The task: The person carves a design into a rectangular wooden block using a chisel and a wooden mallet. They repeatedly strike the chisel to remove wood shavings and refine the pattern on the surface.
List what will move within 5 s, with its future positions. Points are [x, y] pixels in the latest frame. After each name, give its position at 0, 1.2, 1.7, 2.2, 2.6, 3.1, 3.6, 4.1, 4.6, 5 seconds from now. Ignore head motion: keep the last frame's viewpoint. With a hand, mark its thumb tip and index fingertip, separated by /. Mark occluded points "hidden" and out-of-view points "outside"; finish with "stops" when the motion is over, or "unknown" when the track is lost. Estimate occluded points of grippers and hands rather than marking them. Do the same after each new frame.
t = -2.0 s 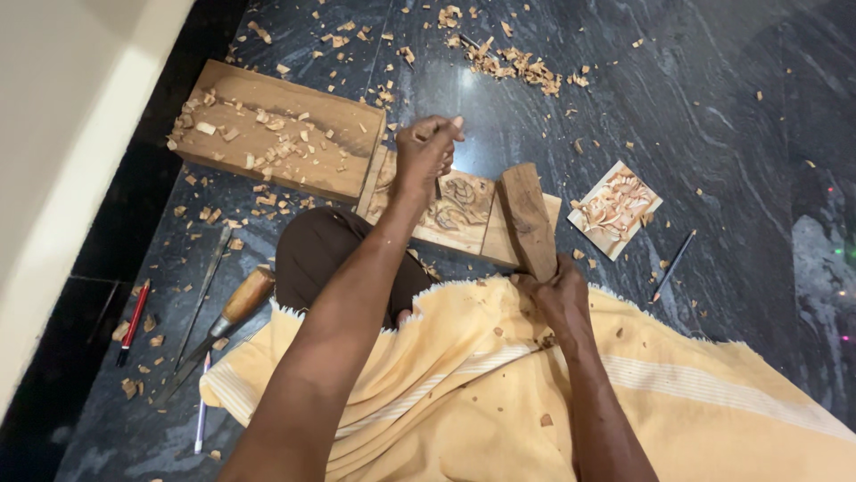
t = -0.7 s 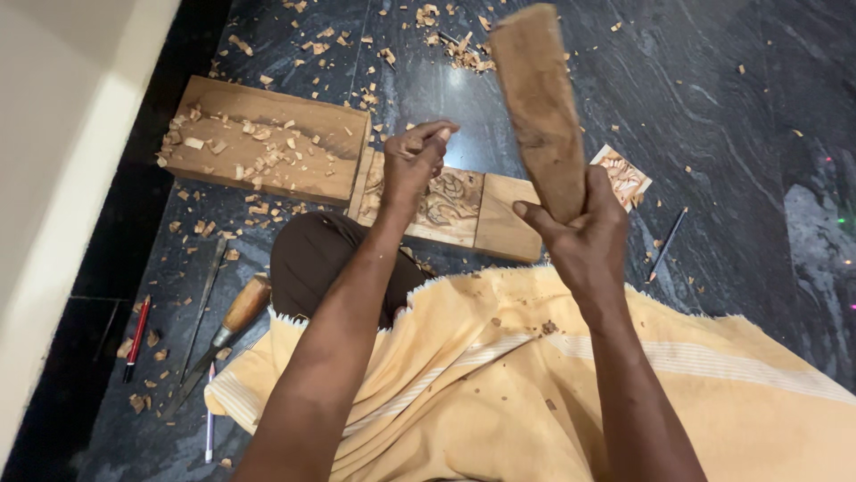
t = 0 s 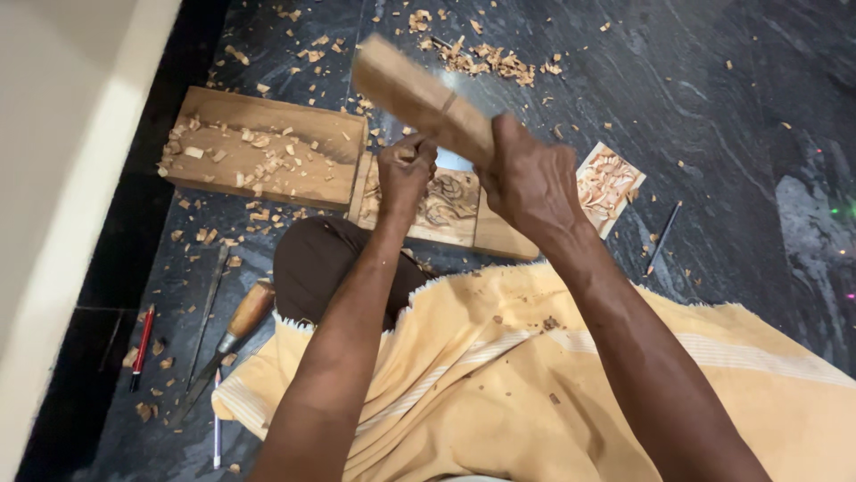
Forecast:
wooden mallet: [435, 107] [513, 94] [496, 111] [527, 172] [532, 196] [528, 197] [526, 113] [453, 152] [556, 174] [568, 140]
small chisel with dark handle: [408, 159] [421, 163] [437, 161] [403, 168] [396, 172] [404, 174] [420, 174] [409, 177] stops
left hand: [434, 146]/[435, 147] [452, 138]/[456, 143] [458, 154]/[463, 153] [396, 119]/[402, 123] [399, 138]/[400, 132] [418, 149]/[419, 145] [443, 168]/[447, 166] [439, 168]/[441, 164] [412, 154]/[411, 151] [432, 163]/[432, 160]
right hand: [487, 164]/[503, 143] [525, 177]/[568, 147] [510, 190]/[536, 170] [519, 238]/[554, 216] [516, 246]/[546, 233] [513, 245]/[546, 233] [505, 193]/[554, 171] [502, 190]/[520, 172] [535, 238]/[569, 228] [532, 219]/[573, 204]

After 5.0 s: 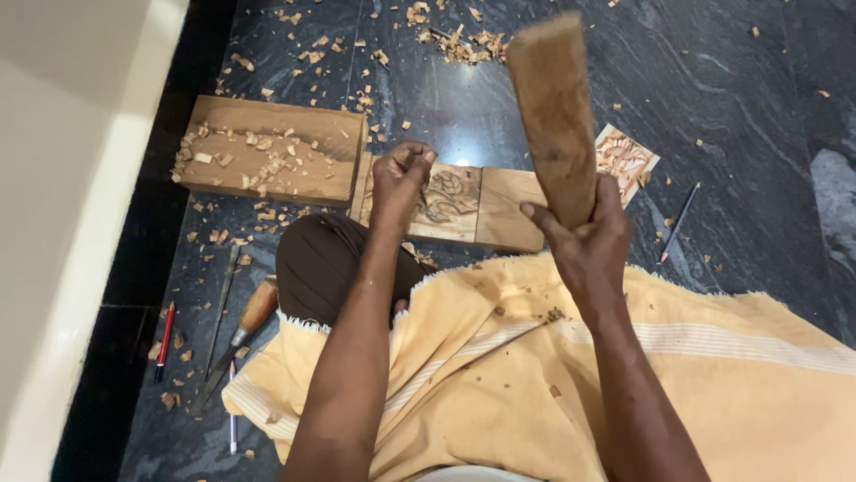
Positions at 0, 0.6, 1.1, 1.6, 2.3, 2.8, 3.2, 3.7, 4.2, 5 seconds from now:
wooden mallet: [558, 123] [438, 162] [534, 74] [444, 156] [537, 133] [457, 103] [450, 140] [545, 147] [563, 119] [515, 106]
small chisel with dark handle: [405, 174] [408, 174] [411, 174] [404, 173] [395, 171] [413, 161] [419, 164] [392, 162] [415, 173] [401, 171]
left hand: [432, 156]/[431, 153] [429, 170]/[430, 171] [435, 160]/[436, 156] [416, 167]/[413, 151] [408, 138]/[410, 149] [443, 146]/[446, 149] [446, 150]/[451, 149] [401, 136]/[402, 131] [438, 150]/[440, 151] [410, 149]/[409, 147]
right hand: [525, 207]/[567, 190] [490, 194]/[505, 173] [514, 165]/[572, 144] [497, 203]/[511, 181] [526, 212]/[572, 193] [490, 177]/[521, 152] [492, 179]/[519, 160] [530, 217]/[576, 205] [537, 205]/[588, 191] [514, 190]/[561, 168]

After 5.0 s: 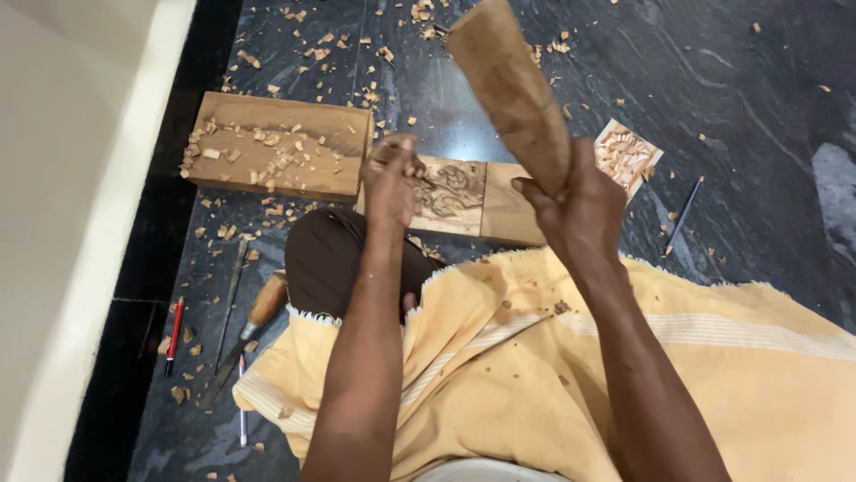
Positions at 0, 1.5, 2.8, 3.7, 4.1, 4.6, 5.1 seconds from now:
wooden mallet: [515, 100] [445, 154] [567, 181] [459, 134] [517, 144] [511, 117] [497, 116]
small chisel with dark handle: [400, 167] [415, 175] [405, 170] [416, 165] [400, 175] [412, 169] [431, 170]
left hand: [409, 145]/[408, 143] [439, 168]/[441, 166] [424, 149]/[421, 154] [439, 161]/[438, 167] [414, 143]/[419, 164] [440, 149]/[436, 174] [457, 159]/[449, 181]
right hand: [514, 184]/[561, 162] [493, 198]/[512, 182] [547, 250]/[588, 237] [501, 192]/[521, 171] [519, 217]/[560, 195] [512, 198]/[559, 175] [498, 197]/[543, 171]

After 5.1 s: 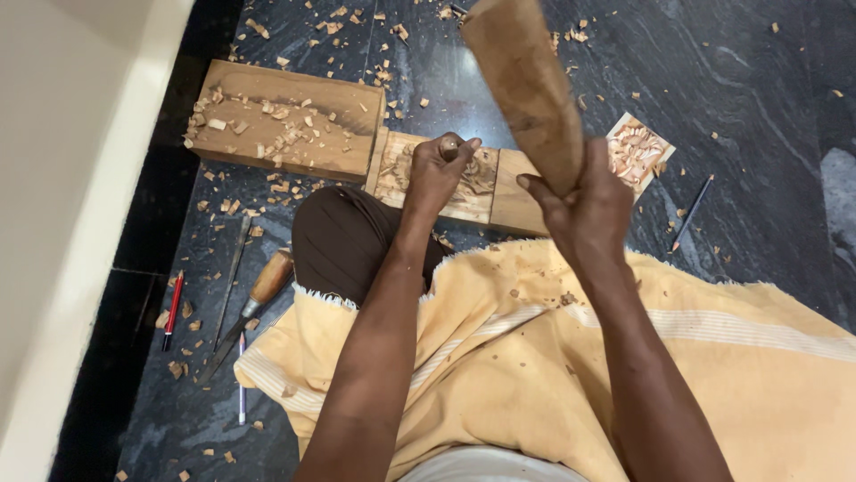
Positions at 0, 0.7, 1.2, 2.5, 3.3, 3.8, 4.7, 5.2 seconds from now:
wooden mallet: [527, 98] [554, 123] [568, 106] [558, 130] [527, 98] [574, 115] [540, 118] [560, 99]
small chisel with dark handle: [449, 151] [403, 154] [425, 153] [427, 151] [446, 157] [418, 154] [403, 146] [442, 151]
left hand: [477, 142]/[467, 164] [422, 131]/[424, 142] [452, 139]/[450, 147] [454, 145]/[451, 144] [468, 162]/[468, 164] [441, 139]/[440, 137] [428, 117]/[433, 124] [462, 154]/[470, 153]
right hand: [521, 182]/[570, 158] [546, 196]/[593, 180] [553, 189]/[606, 171] [548, 204]/[595, 188] [518, 179]/[564, 165] [548, 192]/[598, 181] [533, 196]/[582, 178] [539, 183]/[594, 165]

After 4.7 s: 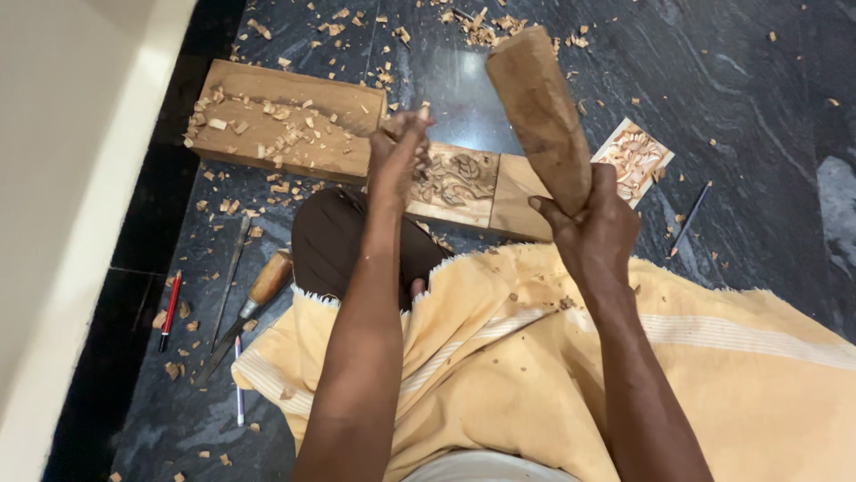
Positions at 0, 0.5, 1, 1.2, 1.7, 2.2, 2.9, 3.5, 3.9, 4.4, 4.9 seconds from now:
wooden mallet: [542, 122] [562, 104] [491, 149] [546, 179] [530, 198] [527, 197] [539, 179] [543, 171] [543, 173] [543, 175] [550, 175]
small chisel with dark handle: [405, 149] [444, 153] [403, 144] [387, 141] [407, 143] [354, 130] [341, 152] [345, 148] [352, 152] hidden hidden
left hand: [430, 119]/[435, 127] [464, 156]/[472, 156] [459, 159]/[463, 149] [397, 117]/[384, 98] [409, 123]/[408, 113] [339, 113]/[339, 116] [318, 125]/[321, 127] [293, 116]/[325, 121] [300, 129]/[328, 125] [263, 95]/[285, 110] [270, 336]/[263, 324]
right hand: [534, 200]/[582, 182] [540, 187]/[594, 170] [523, 210]/[552, 186] [540, 242]/[575, 223] [521, 254]/[550, 234] [519, 248]/[558, 235] [526, 222]/[568, 214] [528, 220]/[564, 212] [529, 219]/[565, 212] [530, 220]/[566, 215] [536, 219]/[579, 197]

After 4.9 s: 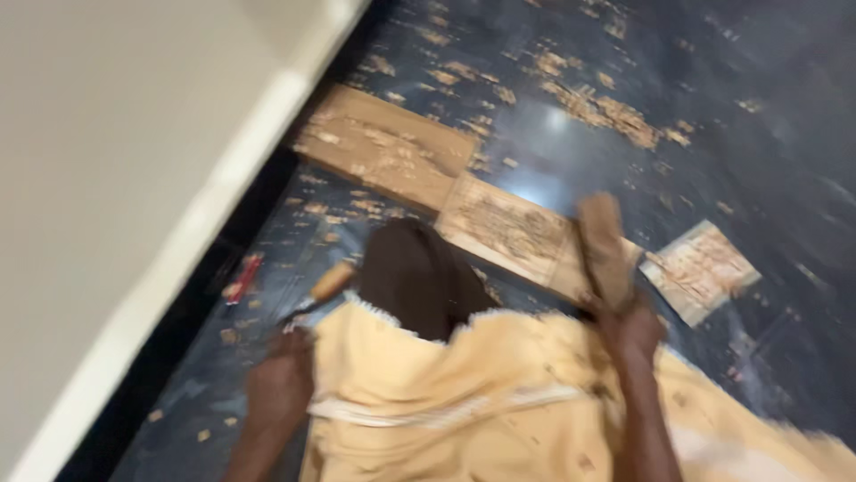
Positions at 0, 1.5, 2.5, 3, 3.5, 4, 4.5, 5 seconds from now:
wooden mallet: [605, 254] [599, 264] [594, 258] [601, 262] [681, 324] [698, 314] [690, 313] [717, 306]
large chisel with orange wooden handle: [309, 304] [316, 312] [427, 175] [512, 153] [536, 159] [602, 211] [594, 206] [595, 203]
left hand: [307, 345]/[304, 332] [318, 315]/[324, 278] [434, 110]/[443, 112] [555, 108]/[538, 116] [596, 121]/[578, 121] [666, 214]/[649, 199] [658, 210]/[637, 186] [645, 198]/[634, 181]
right hand: [583, 295]/[632, 283] [580, 307]/[617, 305] [575, 299]/[614, 305] [580, 304]/[617, 307] [646, 360]/[653, 367] [661, 344]/[662, 359] [653, 345]/[658, 357] [671, 339]/[685, 348]

